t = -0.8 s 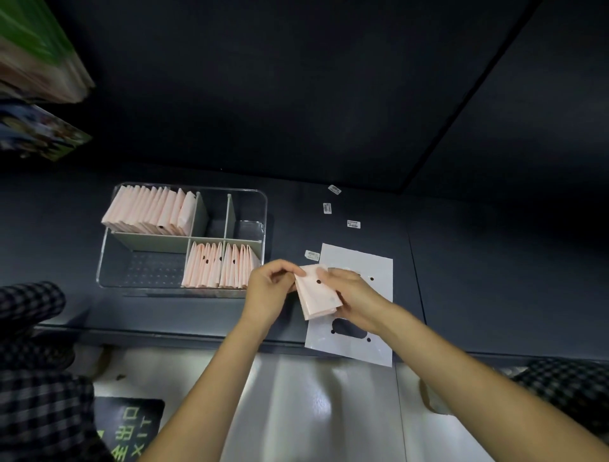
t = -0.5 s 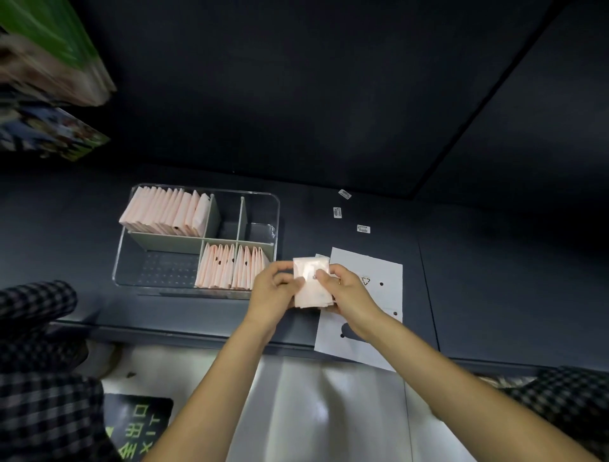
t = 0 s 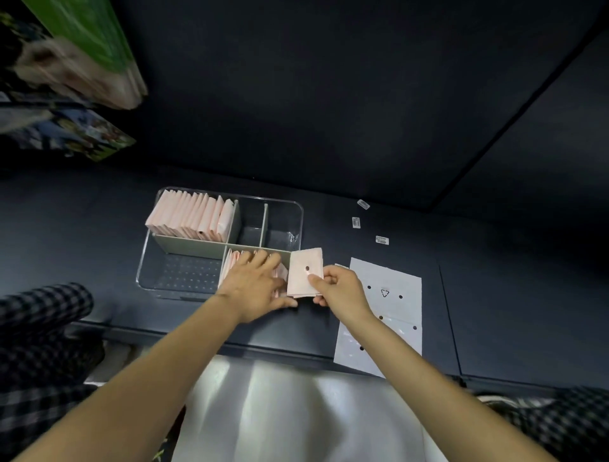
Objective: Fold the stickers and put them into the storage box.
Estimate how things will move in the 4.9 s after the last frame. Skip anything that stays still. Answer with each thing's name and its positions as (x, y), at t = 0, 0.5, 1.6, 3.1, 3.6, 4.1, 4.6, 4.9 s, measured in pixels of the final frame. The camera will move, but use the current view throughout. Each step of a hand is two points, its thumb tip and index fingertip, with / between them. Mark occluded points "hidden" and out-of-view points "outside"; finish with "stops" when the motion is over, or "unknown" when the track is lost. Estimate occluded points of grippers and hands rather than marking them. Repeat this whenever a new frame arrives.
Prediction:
folded pink sticker sheet: (305, 272) (285, 273) (292, 274) stops
pale pink sticker sheet with black dots: (381, 317) (381, 317) (383, 307) (372, 313) (370, 311) (367, 333) (353, 327) (341, 321)
left hand: (298, 298)/(284, 281) (290, 299)/(275, 268) (354, 334)/(342, 281) (357, 299)/(350, 301) (370, 343)/(369, 307) (344, 340)/(337, 335) (348, 326)/(352, 328) (339, 310)/(349, 313)
right hand: (313, 276)/(312, 281) (286, 265)/(295, 272) (376, 290)/(380, 287) (385, 309)/(394, 318) (373, 298)/(381, 291) (369, 319)/(373, 321) (360, 315)/(356, 308) (345, 313)/(336, 317)

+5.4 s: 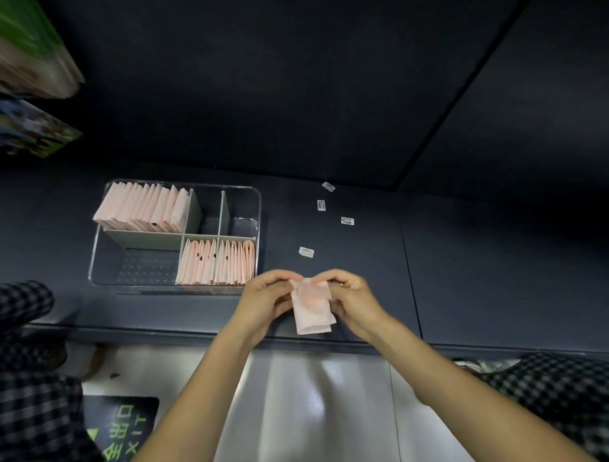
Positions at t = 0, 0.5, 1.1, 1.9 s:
pale pink sticker sheet with black dots: (312, 306) (293, 279) (284, 264) (249, 259)
left hand: (294, 286)/(302, 282) (283, 263)/(284, 267) (253, 293)/(246, 272) (242, 291)/(237, 269)
right hand: (317, 288)/(312, 281) (298, 275)/(289, 270) (287, 272)/(279, 268) (255, 258)/(257, 265)

